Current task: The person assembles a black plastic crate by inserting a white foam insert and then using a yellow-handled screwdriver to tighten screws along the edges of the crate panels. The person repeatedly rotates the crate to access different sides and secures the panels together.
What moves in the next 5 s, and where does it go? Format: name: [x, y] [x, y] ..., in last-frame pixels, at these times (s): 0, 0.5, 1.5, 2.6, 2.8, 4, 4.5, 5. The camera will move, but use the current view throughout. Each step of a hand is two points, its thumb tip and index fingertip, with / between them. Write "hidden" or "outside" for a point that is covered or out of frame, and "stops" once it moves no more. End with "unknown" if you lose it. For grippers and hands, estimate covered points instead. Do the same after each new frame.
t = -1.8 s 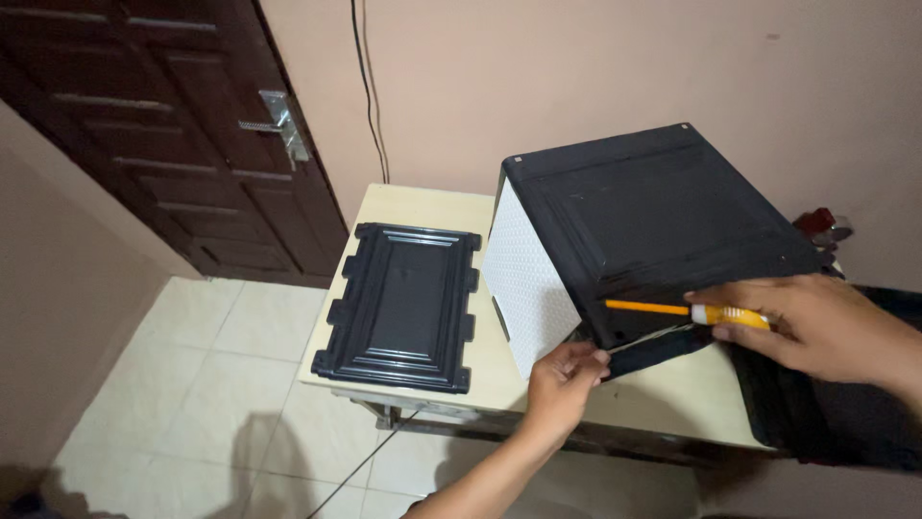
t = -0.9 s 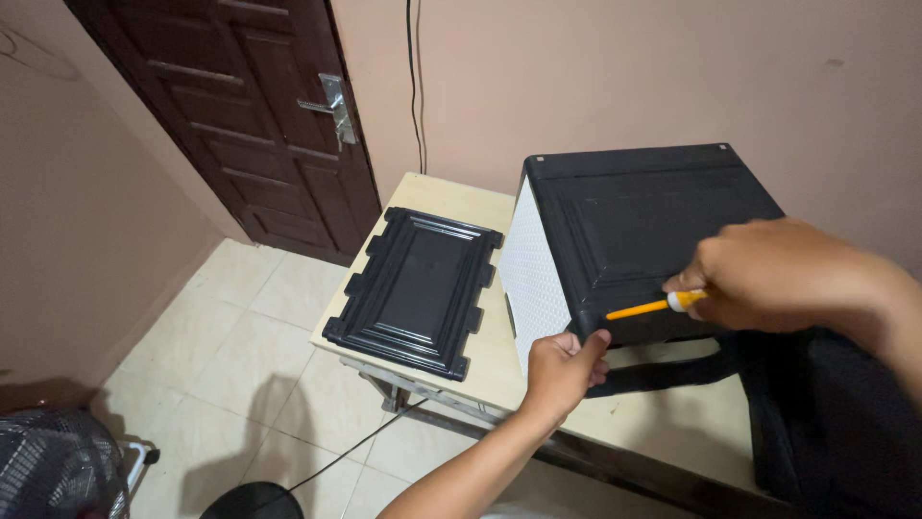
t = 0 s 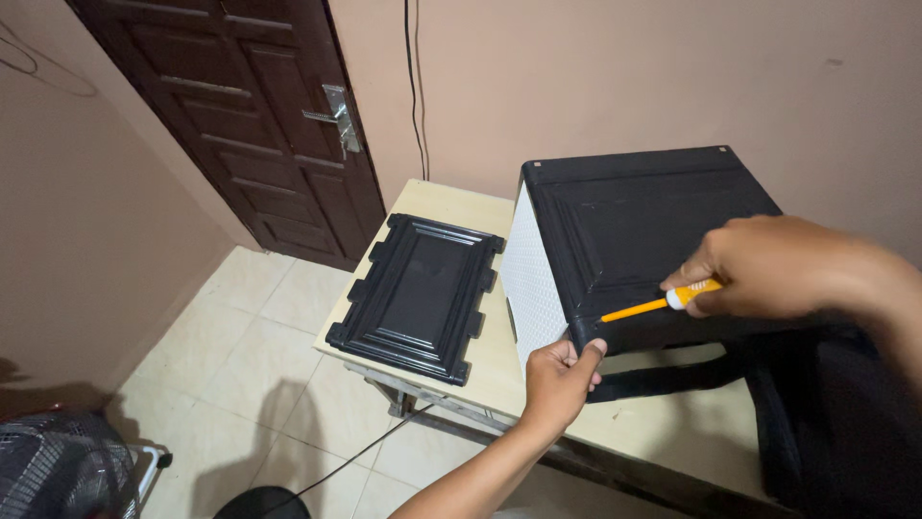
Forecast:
black plastic crate: [641, 259] [644, 263] [630, 262] [650, 270] [651, 271] [665, 265] stops
white textured panel: [530, 281] [530, 281] [530, 281] [527, 302] [535, 311] [612, 363] [597, 354] [605, 371]
yellow-handled screwdriver: [676, 298] [689, 297] [666, 292] [780, 350] [796, 337] [904, 312] [712, 452] [698, 467]
left hand: [602, 344]/[592, 375] [602, 344]/[592, 378] [604, 343]/[594, 373] [520, 172]/[520, 162] [514, 181]/[512, 180] [519, 326]/[496, 305] [522, 368]/[500, 353] [519, 384]/[501, 386]
right hand: [684, 311]/[666, 293] [705, 307]/[696, 293] [699, 288]/[663, 286] [722, 337]/[730, 339] [738, 329]/[754, 326] [864, 313]/[858, 305] [687, 441]/[690, 439] [672, 464]/[674, 454]

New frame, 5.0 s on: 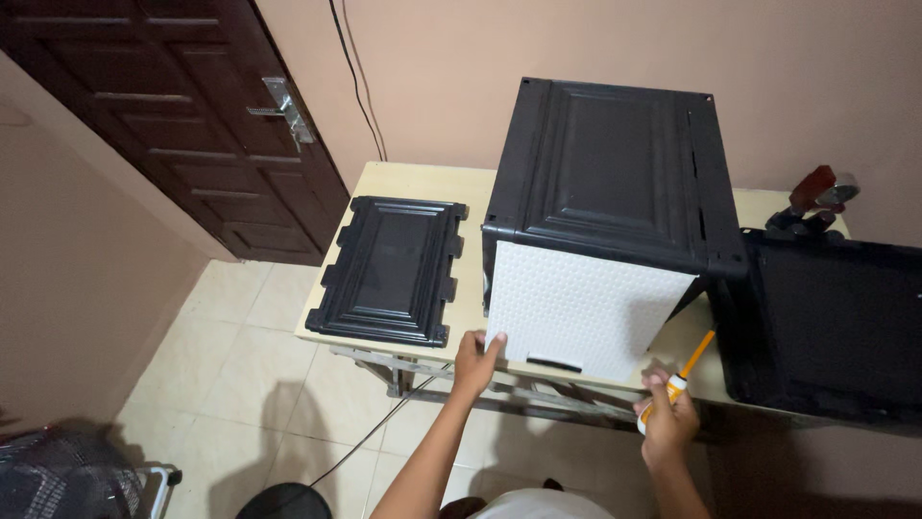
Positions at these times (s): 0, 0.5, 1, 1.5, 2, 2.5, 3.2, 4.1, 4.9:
white textured panel: [581, 310] [589, 345] [588, 344] [585, 348] [589, 352] [584, 362] [582, 363] [563, 392] [694, 368]
yellow-handled screwdriver: [677, 382] [547, 351] [483, 312] [484, 298] [470, 334] [708, 393] [716, 361] [711, 380] [801, 474]
left hand: [502, 337]/[487, 342] [492, 401]/[492, 394] [488, 405]/[488, 397] [497, 413]/[491, 420] [498, 423]/[502, 412] [496, 415]/[504, 406] [488, 416]/[495, 404] [466, 443]/[474, 427] [563, 419]/[574, 402]
right hand: [654, 383]/[655, 375] [553, 370]/[541, 345] [482, 326]/[478, 305] [477, 310]/[484, 289] [471, 352]/[474, 324] [708, 407]/[702, 390] [734, 375]/[710, 359] [708, 398]/[698, 374] [778, 503]/[758, 477]

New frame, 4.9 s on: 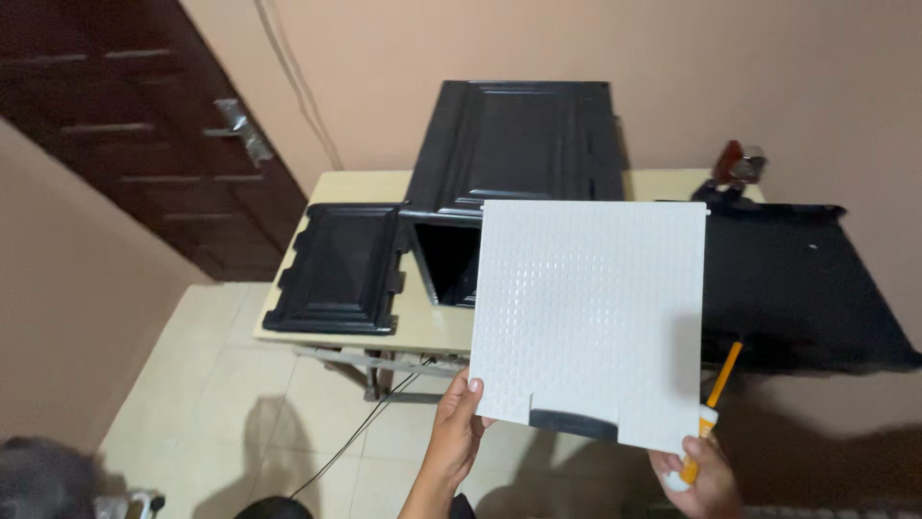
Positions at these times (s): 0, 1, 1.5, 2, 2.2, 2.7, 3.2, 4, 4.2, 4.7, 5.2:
black plastic crate: [511, 166] [511, 166] [511, 166] [511, 166] [511, 166] [511, 166] [511, 166] [516, 181] [507, 153] [493, 166] [495, 186]
white textured panel: [591, 321] [793, 274] [777, 273] [769, 273] stops
yellow-handled screwdriver: [707, 415] [821, 369] [791, 363] [760, 393] [699, 390] [656, 364] [661, 250] [645, 210] [648, 187] [633, 114] [613, 115]
left hand: [475, 380]/[490, 366] [433, 367]/[449, 354] [431, 372]/[447, 358] [429, 367]/[443, 355] [427, 350]/[440, 338] [444, 296]/[443, 274] [474, 161]/[460, 134] [447, 106]/[422, 124] [410, 100]/[394, 122] [378, 226]/[398, 232] [408, 273]/[425, 269]
right hand: [688, 444]/[672, 424] [802, 338]/[803, 340] [757, 336]/[764, 351] [737, 368]/[733, 383] [680, 378]/[674, 385] [633, 355]/[631, 354] [639, 247]/[634, 258] [614, 224]/[624, 217] [615, 205]/[628, 192] [619, 164]/[615, 132] [607, 163]/[600, 136]

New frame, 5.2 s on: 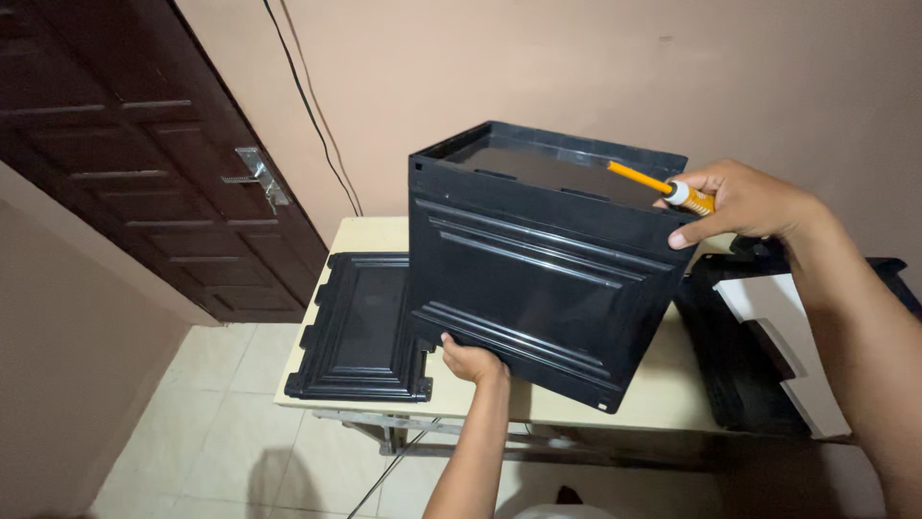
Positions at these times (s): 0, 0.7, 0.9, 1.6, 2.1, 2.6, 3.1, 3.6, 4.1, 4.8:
black plastic crate: [545, 259] [563, 259] [570, 260] [572, 268] [572, 268] [569, 262] [578, 253] [571, 254] [574, 254] [566, 258]
yellow-handled screwdriver: [677, 193] [700, 232] [713, 240] [730, 280] [709, 396] [707, 393] [721, 392] [731, 389] [719, 395] [707, 394]
left hand: [441, 335]/[456, 329] [489, 351]/[502, 363] [502, 357]/[514, 372] [488, 358]/[483, 345] [533, 321]/[518, 271] [657, 321]/[661, 266] [698, 304]/[705, 279] [697, 313]/[697, 277] [705, 315]/[696, 282] [689, 319]/[682, 284]
right hand: [672, 244]/[659, 212] [696, 277]/[696, 250] [702, 280]/[701, 247] [710, 303]/[725, 280] [687, 393]/[680, 391] [711, 399]/[694, 395] [726, 399]/[710, 390] [752, 403]/[709, 385] [732, 407]/[701, 392] [709, 402]/[691, 390]

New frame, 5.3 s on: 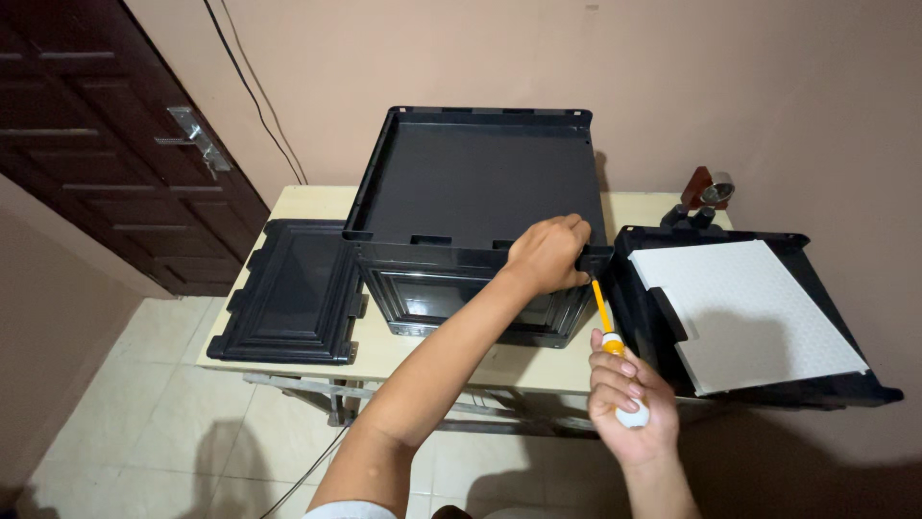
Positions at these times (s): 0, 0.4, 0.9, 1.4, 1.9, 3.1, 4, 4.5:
yellow-handled screwdriver: [611, 340] [601, 347] [611, 346] [608, 343] [600, 348] [587, 346] [605, 362] [598, 365]
left hand: [585, 278]/[577, 247] [588, 279]/[580, 246] [570, 269]/[563, 241] [571, 269]/[557, 239] [570, 268]/[556, 240] [566, 265]/[545, 234] [561, 279]/[541, 250] [559, 282]/[543, 252]
right hand: [628, 349]/[600, 337] [604, 353]/[591, 342] [610, 351]/[603, 336] [607, 348]/[598, 331] [607, 354]/[590, 338] [597, 353]/[577, 334] [625, 373]/[590, 352] [602, 370]/[585, 349]

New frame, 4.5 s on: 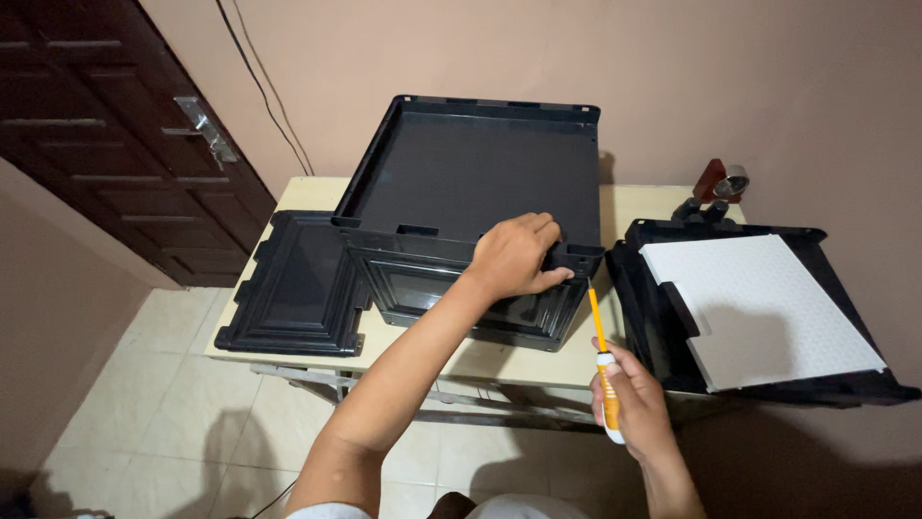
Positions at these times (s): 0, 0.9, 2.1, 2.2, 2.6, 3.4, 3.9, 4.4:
yellow-handled screwdriver: [605, 359] [552, 363] [396, 314] [398, 312] [385, 309] [388, 316] [393, 315] [396, 313]
left hand: [567, 275]/[550, 244] [442, 254]/[390, 201] [371, 228]/[382, 211] stops
right hand: [609, 364]/[592, 343] [558, 367]/[536, 355] [394, 310]/[388, 305] [394, 309]/[392, 305] [388, 304]/[379, 304] [397, 315]/[380, 310] [401, 313]/[383, 306] [405, 310]/[390, 304]

